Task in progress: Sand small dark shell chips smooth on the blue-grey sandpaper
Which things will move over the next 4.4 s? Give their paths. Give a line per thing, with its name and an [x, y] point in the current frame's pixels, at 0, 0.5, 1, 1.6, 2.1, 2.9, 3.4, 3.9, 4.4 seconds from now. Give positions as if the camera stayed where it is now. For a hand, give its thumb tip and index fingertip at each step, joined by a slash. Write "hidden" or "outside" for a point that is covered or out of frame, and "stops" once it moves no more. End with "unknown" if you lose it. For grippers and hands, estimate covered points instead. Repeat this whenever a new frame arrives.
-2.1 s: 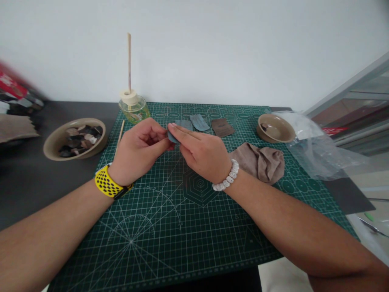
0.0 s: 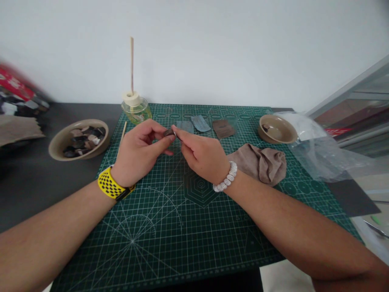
blue-grey sandpaper piece: [177, 135] [174, 139] [174, 140] [175, 136] [174, 139] [186, 141] stops
left hand: [176, 140]/[167, 139] [174, 141]/[168, 140] [176, 141]/[168, 140] [176, 141]/[168, 138] [177, 144]/[168, 139] [181, 142]/[174, 132] [182, 146]/[175, 138] stops
right hand: [184, 143]/[167, 127] [185, 142]/[164, 127] [185, 142]/[164, 127] [187, 141]/[165, 126] [183, 142]/[163, 130] [179, 141]/[171, 136] [175, 142]/[177, 147] [175, 142]/[177, 144] [174, 141]/[176, 144]

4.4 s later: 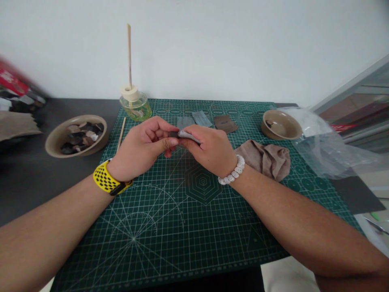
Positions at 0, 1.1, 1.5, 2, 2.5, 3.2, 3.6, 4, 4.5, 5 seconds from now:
left hand: [186, 143]/[176, 135] [178, 132]/[177, 128] [178, 134]/[178, 127] [179, 140]/[179, 133] [180, 140]/[177, 134] stops
right hand: [175, 137]/[177, 140] [183, 131]/[183, 128] [181, 134]/[182, 134] [173, 134]/[178, 135] [176, 132]/[180, 133] [177, 133]/[174, 135] [178, 134]/[174, 136] [177, 134]/[173, 135] [174, 134]/[175, 135] [173, 133]/[175, 134]

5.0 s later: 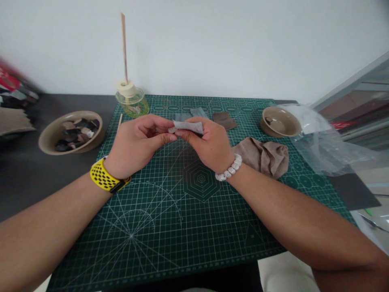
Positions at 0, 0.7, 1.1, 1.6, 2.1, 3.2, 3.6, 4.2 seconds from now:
right hand: [170, 130]/[173, 131] [172, 130]/[175, 130] [173, 130]/[176, 131] [180, 131]/[173, 130] [181, 134]/[170, 130] [178, 132]/[170, 132] [177, 131]/[170, 129] [179, 132]/[184, 130]

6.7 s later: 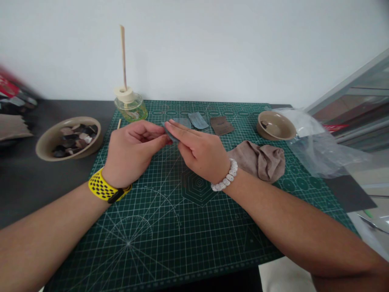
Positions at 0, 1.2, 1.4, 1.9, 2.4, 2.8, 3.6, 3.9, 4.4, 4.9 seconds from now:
blue-grey sandpaper piece: [170, 135] [168, 136] [171, 133] [170, 135] [171, 134] [176, 131] [178, 127] [174, 134] [173, 138] [171, 136]
right hand: [182, 139]/[158, 125] [181, 141]/[155, 128] [182, 139]/[159, 124] [180, 140]/[157, 125] [182, 139]/[158, 123] [187, 138]/[168, 123] [188, 135]/[173, 120] [182, 139]/[164, 124] [181, 142]/[164, 127] [182, 142]/[159, 126]

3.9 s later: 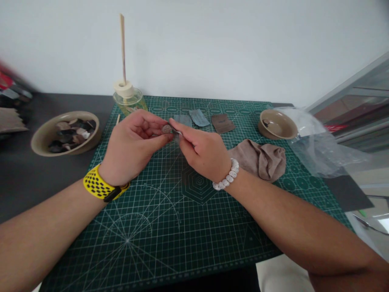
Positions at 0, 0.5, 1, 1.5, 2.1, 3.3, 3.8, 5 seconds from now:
left hand: [175, 138]/[165, 128] [174, 137]/[163, 132] [173, 137]/[165, 137] [172, 138]/[167, 137] [173, 142]/[166, 139] [171, 138]/[165, 140] [174, 134]/[164, 135] [175, 137]/[166, 138]
right hand: [183, 136]/[165, 120] [182, 139]/[165, 124] [182, 139]/[160, 123] stops

